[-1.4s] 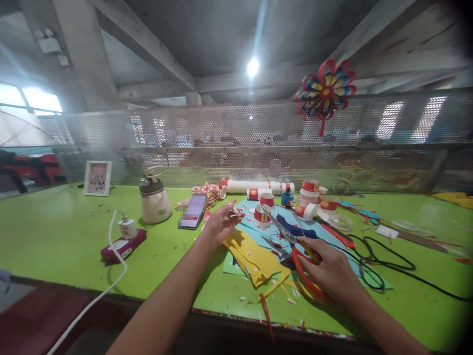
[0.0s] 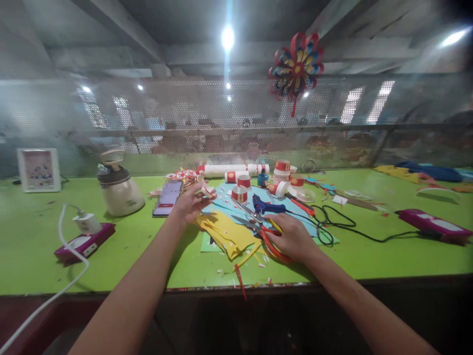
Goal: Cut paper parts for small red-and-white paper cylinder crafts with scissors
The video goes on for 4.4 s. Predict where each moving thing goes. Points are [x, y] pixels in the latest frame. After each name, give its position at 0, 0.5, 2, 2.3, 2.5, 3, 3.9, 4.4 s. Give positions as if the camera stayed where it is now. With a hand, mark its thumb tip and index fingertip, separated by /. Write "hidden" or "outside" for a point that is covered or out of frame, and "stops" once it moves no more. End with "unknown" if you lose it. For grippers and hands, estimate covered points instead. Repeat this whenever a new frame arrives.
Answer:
scissors with red and yellow handles: [262, 228] [257, 230] [283, 217] [298, 209] [291, 211] [280, 219] [266, 230] [271, 233]
round white paper cup base: [208, 192] [194, 182] [174, 230] stops
left hand: [203, 183]/[208, 182] [191, 179]/[197, 175] [165, 201]/[167, 205] unknown
right hand: [268, 229]/[263, 219] [267, 234]/[262, 225] [275, 213]/[277, 202] [289, 207]/[296, 192] [283, 209]/[288, 196] unknown

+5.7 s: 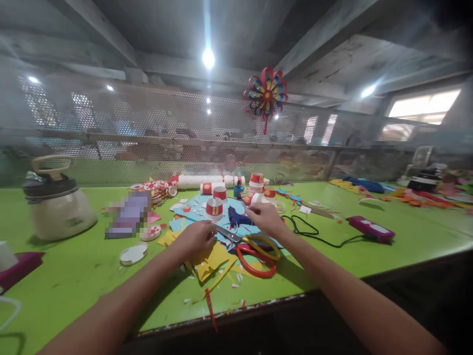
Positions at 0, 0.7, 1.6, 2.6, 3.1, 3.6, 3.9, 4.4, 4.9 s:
scissors with red and yellow handles: [245, 247] [245, 247] [245, 247] [245, 247] [232, 247] [236, 244] [240, 234] [214, 238] [205, 240]
red-and-white paper cup: [214, 209] [210, 202] [209, 211] [208, 211] [186, 198] [186, 197] [181, 200] stops
left hand: [213, 238]/[214, 243] [198, 211]/[200, 213] [209, 217]/[216, 212] [202, 210]/[207, 208] [187, 199]/[191, 197] [191, 201]/[189, 195] [183, 197]/[182, 198] stops
right hand: [242, 215]/[242, 208] [215, 208]/[213, 201] [224, 215]/[212, 212] [215, 224]/[206, 224] [237, 232]/[232, 232] [249, 255]/[242, 243] [249, 247]/[242, 239] [214, 240]/[222, 243] [209, 237]/[218, 245]

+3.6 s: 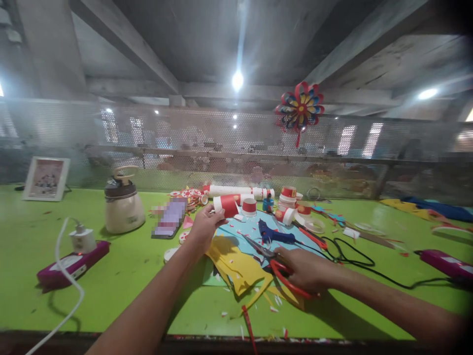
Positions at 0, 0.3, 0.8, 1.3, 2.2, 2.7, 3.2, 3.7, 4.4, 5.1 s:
scissors with red and yellow handles: [275, 260] [281, 249] [265, 249] [257, 250] [258, 248] [258, 250] [264, 252] [266, 256] [269, 259] [275, 261]
red-and-white paper cup: [226, 206] [222, 208] [224, 206] [224, 207] [230, 210] [229, 211] [234, 210] [236, 211] [237, 210] [241, 213]
left hand: [229, 210]/[226, 204] [222, 206]/[220, 206] [223, 205]/[220, 205] [225, 203]/[222, 206] [231, 207]/[229, 207] [232, 207]/[230, 210] [236, 209]/[236, 206] [237, 211]/[238, 207] [238, 210]/[245, 206] [243, 216]/[251, 213]
right hand: [285, 276]/[277, 260] [287, 266]/[278, 256] [254, 252]/[260, 257] [250, 248]/[257, 258] [252, 244]/[252, 256] [252, 247]/[254, 263] [256, 246]/[255, 262] [257, 255]/[257, 261] [261, 256]/[259, 265] [266, 256]/[264, 271]

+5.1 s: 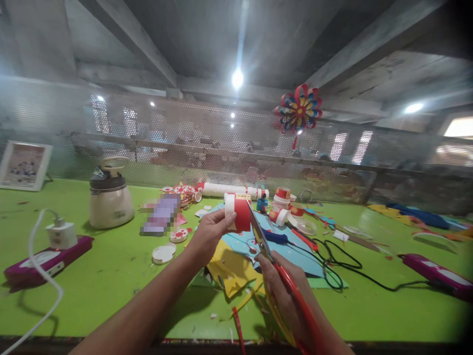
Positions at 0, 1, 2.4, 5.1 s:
scissors with red and yellow handles: [272, 263] [297, 296] [291, 296] hidden
red-and-white paper cup: [237, 212] [238, 227] [239, 227] [250, 229]
left hand: [239, 215]/[246, 212] [235, 221]/[242, 222] [235, 223]/[245, 220] [240, 216]/[237, 226]
right hand: [260, 258]/[258, 273] [303, 301]/[286, 311] [295, 295]/[285, 324] unknown

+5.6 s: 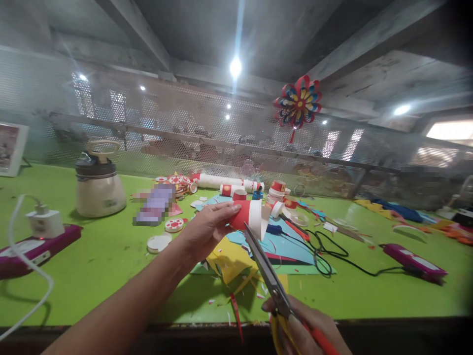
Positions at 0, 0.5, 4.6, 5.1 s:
scissors with red and yellow handles: hidden [287, 298] [282, 290] [282, 289]
left hand: [243, 207]/[247, 209] [242, 207]/[239, 215] [254, 216]/[241, 231] [255, 219]/[248, 230]

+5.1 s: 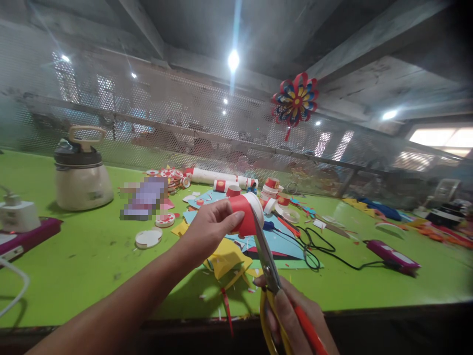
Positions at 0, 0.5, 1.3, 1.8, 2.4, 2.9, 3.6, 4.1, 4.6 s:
scissors with red and yellow handles: [274, 284] [277, 283] [277, 284] [274, 285] [274, 283] [274, 281] [274, 277] [271, 271] [266, 296]
red-and-white paper cup: [246, 214] [249, 216] [252, 219] [246, 224] [245, 225] [246, 226] [248, 223] [235, 229] [210, 227]
left hand: [250, 215]/[242, 225] [249, 219]/[248, 226] [254, 219]/[255, 227] [247, 212]/[237, 221] [245, 214]/[237, 221] [244, 214]/[241, 220] [252, 221]/[251, 224] [246, 212]/[245, 214] [207, 181]/[202, 188]
right hand: [272, 289]/[257, 293] [274, 288]/[258, 295] [274, 290]/[260, 295] [274, 294]/[255, 290] [273, 291]/[253, 287] [274, 288]/[254, 289] [273, 281]/[257, 291] [268, 267]/[258, 283] [264, 314]/[263, 322]

